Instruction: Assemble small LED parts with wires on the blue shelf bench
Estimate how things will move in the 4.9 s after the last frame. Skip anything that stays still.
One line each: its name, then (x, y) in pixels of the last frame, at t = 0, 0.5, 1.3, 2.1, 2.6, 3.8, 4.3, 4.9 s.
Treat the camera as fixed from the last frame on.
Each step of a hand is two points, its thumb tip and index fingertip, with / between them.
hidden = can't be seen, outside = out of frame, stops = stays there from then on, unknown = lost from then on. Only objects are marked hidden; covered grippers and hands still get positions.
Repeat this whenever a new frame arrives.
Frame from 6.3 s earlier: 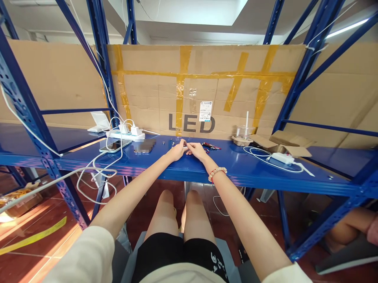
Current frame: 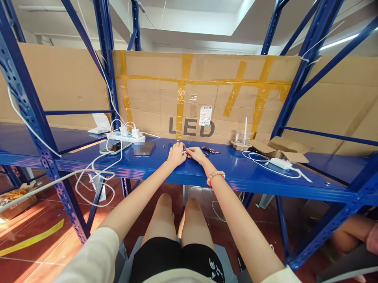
right hand: (184, 147)/(187, 154) (184, 147)/(187, 154) (185, 146)/(182, 152) (186, 147)/(186, 146) (186, 147)/(187, 147) (186, 149)/(186, 149) stops

